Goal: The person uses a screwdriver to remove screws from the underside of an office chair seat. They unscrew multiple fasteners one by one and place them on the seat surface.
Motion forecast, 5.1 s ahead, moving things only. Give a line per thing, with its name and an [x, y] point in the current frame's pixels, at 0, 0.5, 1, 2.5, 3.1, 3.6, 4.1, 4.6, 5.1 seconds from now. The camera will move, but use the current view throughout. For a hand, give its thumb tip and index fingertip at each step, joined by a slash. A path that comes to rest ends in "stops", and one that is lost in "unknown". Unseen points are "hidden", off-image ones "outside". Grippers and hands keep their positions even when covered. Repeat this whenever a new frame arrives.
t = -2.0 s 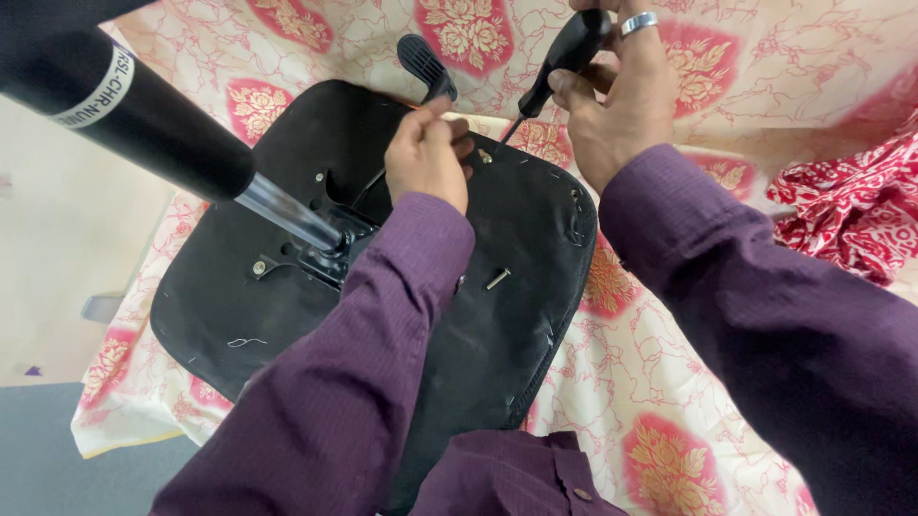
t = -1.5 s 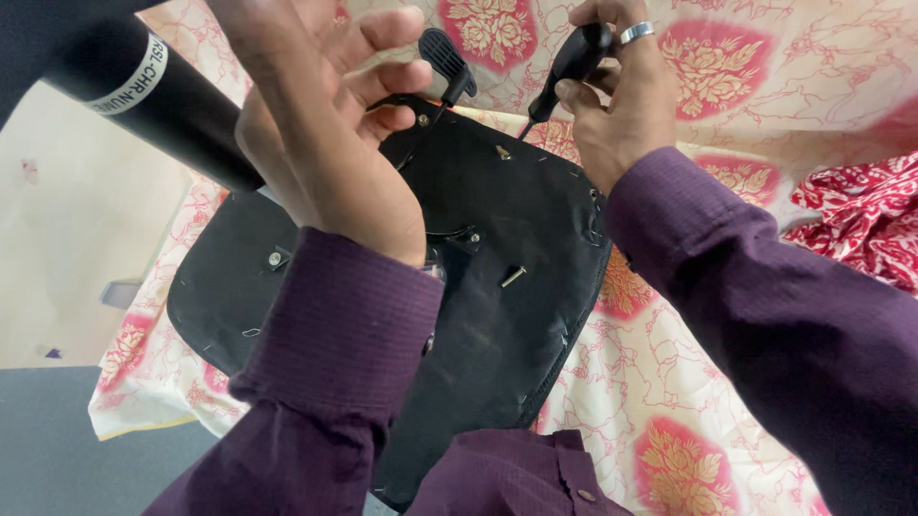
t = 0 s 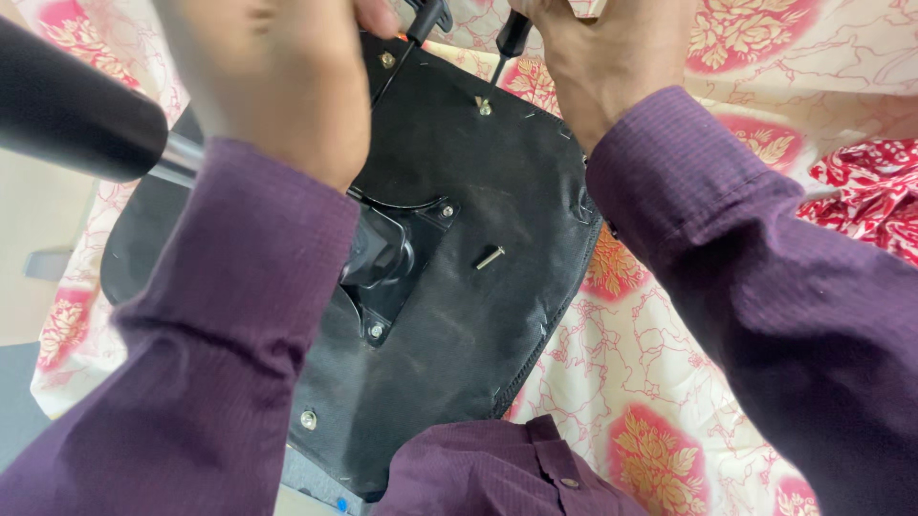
black-handled screwdriver: hidden hidden [497, 45] [516, 6] outside outside outside outside outside
left hand: outside/[362, 27] [445, 72]/[466, 54] [484, 107]/[487, 86] [491, 99]/[488, 92] [484, 102]/[487, 94] [484, 102]/[482, 101] [481, 103]/[477, 102] [490, 102]/[482, 102] [493, 104]/[488, 100]

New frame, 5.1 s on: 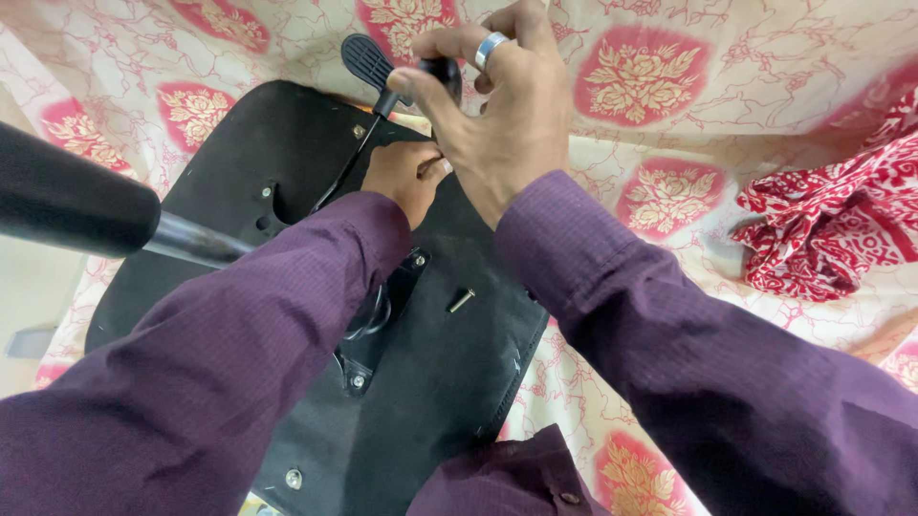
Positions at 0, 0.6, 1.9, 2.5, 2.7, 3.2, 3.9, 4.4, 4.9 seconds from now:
black-handled screwdriver: [442, 79] [452, 80] [472, 87] [465, 84] [494, 80] [501, 78] [484, 95] [459, 97] [446, 99]
silver screw: hidden hidden [457, 148] [453, 150] [449, 161] stops
left hand: [451, 162]/[447, 158] [452, 159]/[447, 158] [459, 157]/[454, 150] [457, 163]/[452, 157] [448, 181]/[452, 145] [446, 191]/[448, 140] [450, 193]/[447, 138] [450, 192]/[449, 154] [449, 193]/[450, 151]
right hand: [398, 81]/[426, 41] [412, 85]/[437, 45] [448, 73]/[454, 40] [454, 93]/[456, 39] [497, 66]/[497, 2] [491, 58]/outside [477, 70]/[498, 12] [444, 72]/[446, 8] [423, 77]/[424, 14]

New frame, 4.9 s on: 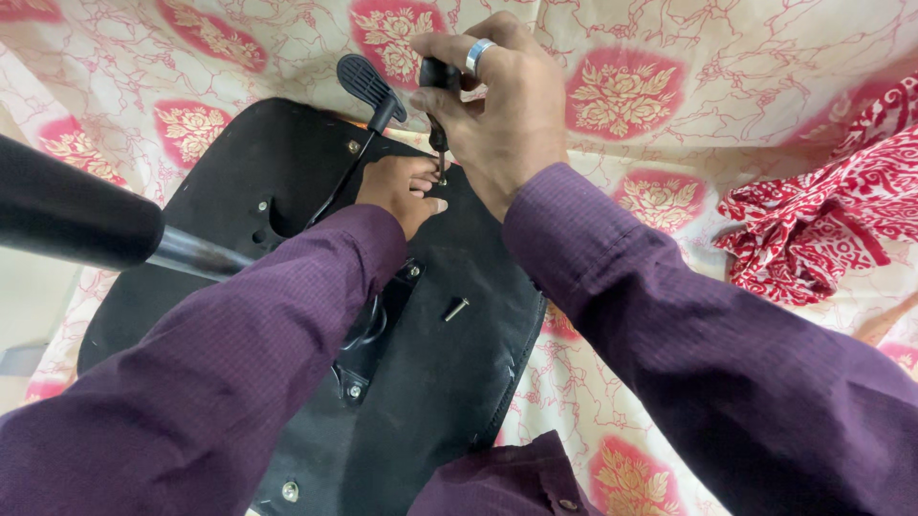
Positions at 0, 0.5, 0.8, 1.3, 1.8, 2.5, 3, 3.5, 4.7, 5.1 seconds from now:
right hand: [417, 98]/[418, 39] [427, 89]/[429, 30] [427, 88]/[429, 29] [423, 87]/[417, 29] [422, 77]/[404, 25] [421, 78]/[424, 38] [453, 63]/[453, 14] [433, 74]/[464, 36] [448, 87]/[457, 29] [427, 85]/[441, 27]

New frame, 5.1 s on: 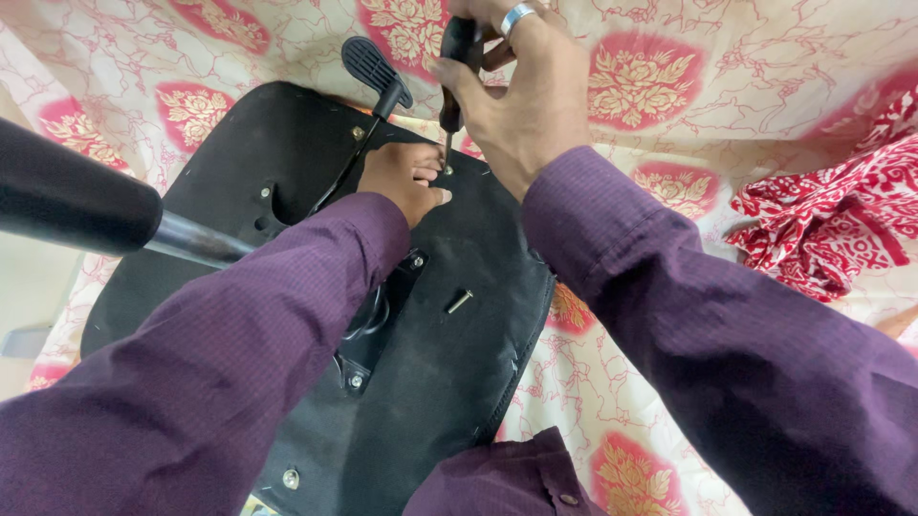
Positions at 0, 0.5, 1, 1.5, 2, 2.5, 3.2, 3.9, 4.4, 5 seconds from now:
black-handled screwdriver: [453, 95] [459, 91] [461, 109] [488, 106] [481, 112] [454, 111] [459, 121] [463, 105] stops
right hand: [441, 68]/[457, 7] [447, 67]/[450, 14] [448, 76]/[458, 36] [492, 79]/[498, 41] [482, 83]/[496, 42] [455, 80]/[450, 39] [443, 74]/[454, 46] [477, 84]/[459, 26] [485, 85]/[464, 29] [457, 90]/[453, 39]

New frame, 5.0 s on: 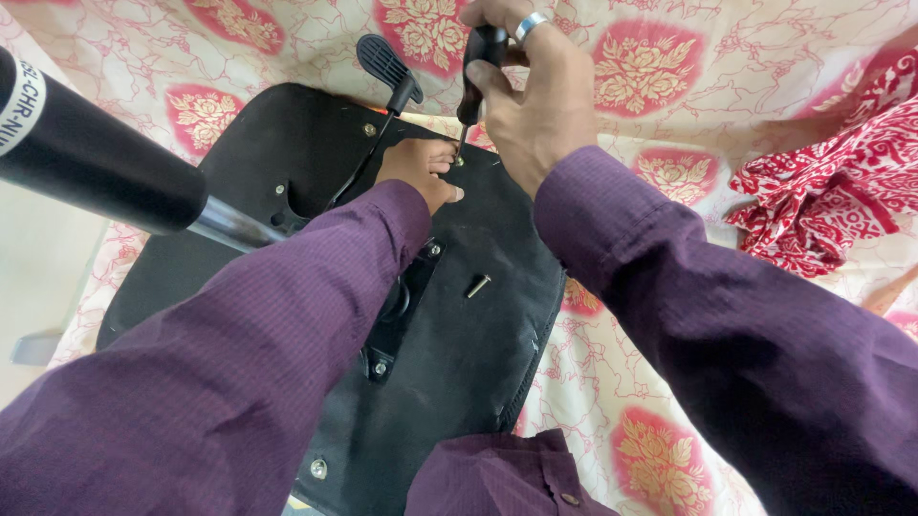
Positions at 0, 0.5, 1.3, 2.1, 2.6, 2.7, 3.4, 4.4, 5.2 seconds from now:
black-handled screwdriver: [473, 89] [454, 88] [450, 78] [461, 90] [464, 93] [466, 89] [460, 89] [464, 88] [492, 103]
right hand: [474, 74]/[470, 22] [458, 67]/[440, 17] [438, 53]/[442, 8] [456, 41]/[458, 5] [460, 35]/[465, 4] [469, 28]/outside [456, 32]/[464, 8] [460, 40]/[470, 16] [496, 61]/[505, 33]

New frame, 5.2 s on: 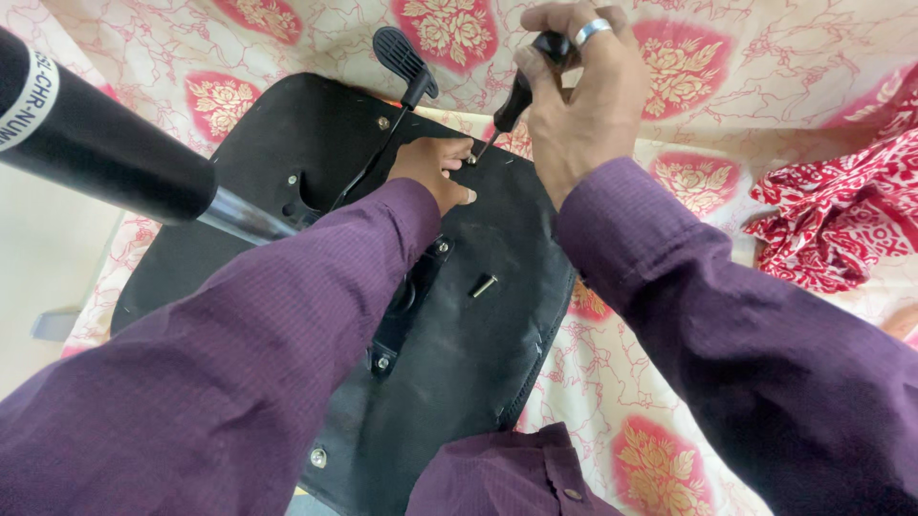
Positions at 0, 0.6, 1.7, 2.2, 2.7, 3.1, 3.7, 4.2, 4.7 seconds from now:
black-handled screwdriver: [516, 100] [544, 105] [559, 196] [566, 203] [564, 201] [561, 202] stops
left hand: [470, 198]/[468, 141] [472, 198]/[468, 142] [467, 172]/[468, 164] [475, 170]/[461, 148] [474, 165]/[456, 145] [472, 163]/[459, 150] [472, 171]/[450, 148] [476, 175]/[469, 163] [475, 175]/[464, 166]
right hand: [523, 57]/[535, 29] [575, 67]/[581, 37] [626, 212]/[618, 193] [630, 223]/[619, 208] [625, 223]/[613, 210] [625, 222]/[612, 210] [624, 223]/[610, 209] [621, 222]/[608, 210] [618, 218]/[609, 209]

